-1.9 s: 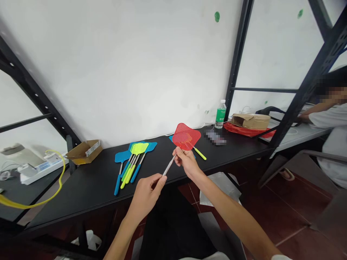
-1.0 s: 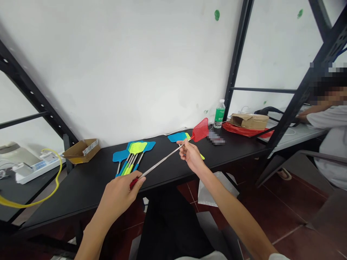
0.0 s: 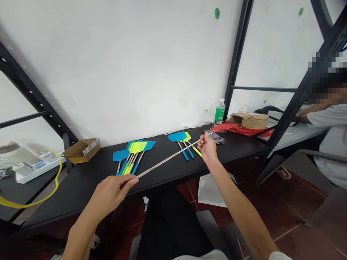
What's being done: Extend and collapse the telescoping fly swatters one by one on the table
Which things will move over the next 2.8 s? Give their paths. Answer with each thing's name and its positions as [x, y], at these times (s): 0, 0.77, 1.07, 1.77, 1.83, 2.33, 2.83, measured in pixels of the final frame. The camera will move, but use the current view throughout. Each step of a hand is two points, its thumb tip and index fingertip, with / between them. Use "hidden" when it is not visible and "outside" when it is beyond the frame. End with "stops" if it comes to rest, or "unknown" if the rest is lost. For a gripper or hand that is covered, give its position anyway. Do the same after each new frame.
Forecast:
red telescoping fly swatter: [176, 154] [173, 156] [173, 157] [161, 149] [157, 150] [157, 155] [150, 154]
left hand: [137, 180]/[137, 182] [111, 183]/[111, 183] unknown
right hand: [206, 129]/[202, 139] [224, 129]/[219, 137] [229, 129]/[223, 136] [228, 129]/[222, 135] [229, 128]/[223, 135] [230, 128]/[224, 134] [218, 131]/[214, 132]

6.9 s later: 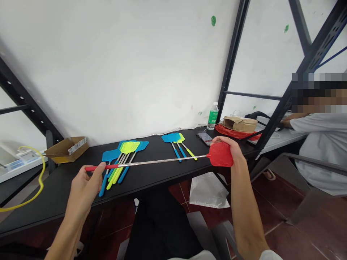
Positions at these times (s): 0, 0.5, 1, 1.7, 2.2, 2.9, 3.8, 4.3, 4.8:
red telescoping fly swatter: [164, 161] [171, 161] [170, 162] [169, 167] [167, 167] [165, 168] [163, 168] [163, 169] [165, 171]
left hand: [107, 166]/[98, 171] [127, 166]/[121, 175] [124, 170]/[111, 189] [126, 180]/[111, 193] [124, 181]/[112, 193] [122, 180]/[107, 193] [122, 179]/[102, 194] [124, 179]/[103, 196] [139, 177]/[122, 197]
right hand: [220, 137]/[215, 141] [210, 137]/[207, 143] [208, 133]/[210, 143] [203, 136]/[212, 145] [199, 138]/[210, 146] [199, 138]/[210, 145] [193, 140]/[204, 146] [191, 139]/[202, 147] [181, 142]/[188, 151]

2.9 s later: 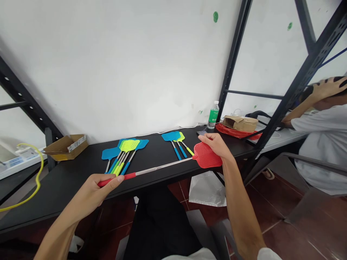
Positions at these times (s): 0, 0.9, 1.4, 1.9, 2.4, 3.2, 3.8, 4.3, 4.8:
red telescoping fly swatter: [165, 166] [164, 166] [163, 167] [165, 169] [169, 167] [165, 158] stops
left hand: [122, 178]/[106, 191] [122, 177]/[102, 192] [124, 177]/[103, 194] [139, 176]/[122, 195] [143, 181]/[143, 184] [136, 172]/[137, 182] [133, 171]/[133, 176] [134, 172]/[131, 170] [126, 167]/[124, 185]
right hand: [200, 136]/[210, 144] [194, 138]/[205, 145] [192, 137]/[202, 146] [181, 141]/[189, 150] [188, 136]/[188, 146] [195, 133]/[185, 136] [188, 142]/[183, 141] [192, 138]/[188, 137] [192, 139]/[188, 138]

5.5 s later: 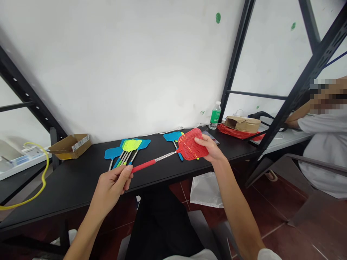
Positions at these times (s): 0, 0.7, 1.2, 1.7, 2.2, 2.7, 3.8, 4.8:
red telescoping fly swatter: [167, 155] [166, 155] [159, 147] [167, 142] [169, 148] stops
blue telescoping fly swatter: [133, 157] [133, 157] [133, 157] [133, 157] [133, 157] [139, 164] [163, 158] [160, 169]
left hand: [131, 167]/[131, 180] [136, 171]/[134, 173] [152, 173]/[154, 184] [144, 175]/[144, 171] [139, 177]/[136, 173] [139, 179]/[140, 178] [149, 179]/[153, 166] [159, 178]/[156, 188]
right hand: [195, 138]/[190, 137] [192, 135]/[187, 137] [158, 159]/[153, 157] [164, 153]/[163, 157] [168, 149]/[168, 153] [169, 157]/[170, 145] [166, 148]/[157, 153] [163, 151]/[152, 160]

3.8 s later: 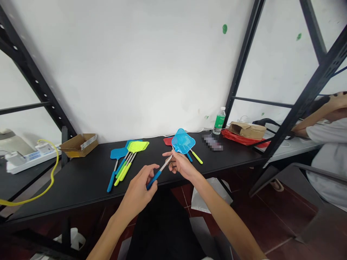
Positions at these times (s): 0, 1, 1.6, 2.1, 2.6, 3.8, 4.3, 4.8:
blue telescoping fly swatter: [168, 160] [166, 170] [168, 171] [169, 169] [178, 161] [175, 156] [176, 157] [171, 155]
left hand: [155, 180]/[159, 168] [165, 179]/[161, 190] [165, 176]/[166, 191] [166, 177]/[162, 190] [164, 182]/[160, 190] [152, 175]/[150, 174] [146, 175]/[144, 175] [131, 172]/[130, 173]
right hand: [172, 150]/[163, 155] [169, 153]/[159, 161] [172, 149]/[163, 161] [175, 147]/[168, 157] [192, 137]/[187, 145] [181, 144]/[174, 155] [194, 138]/[189, 148] [204, 136]/[200, 145]

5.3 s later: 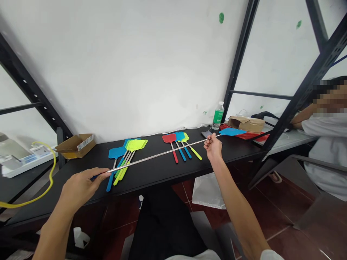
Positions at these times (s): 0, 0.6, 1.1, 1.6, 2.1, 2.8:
blue telescoping fly swatter: [167, 152] [165, 151] [143, 153] [134, 153] stops
left hand: [109, 173]/[108, 172] [103, 169]/[103, 166] [114, 162]/[116, 172] unknown
right hand: [214, 130]/[209, 137] [217, 131]/[212, 138] [207, 132]/[203, 138] [200, 136]/[198, 138] [198, 137]/[196, 137] [209, 134]/[207, 134]

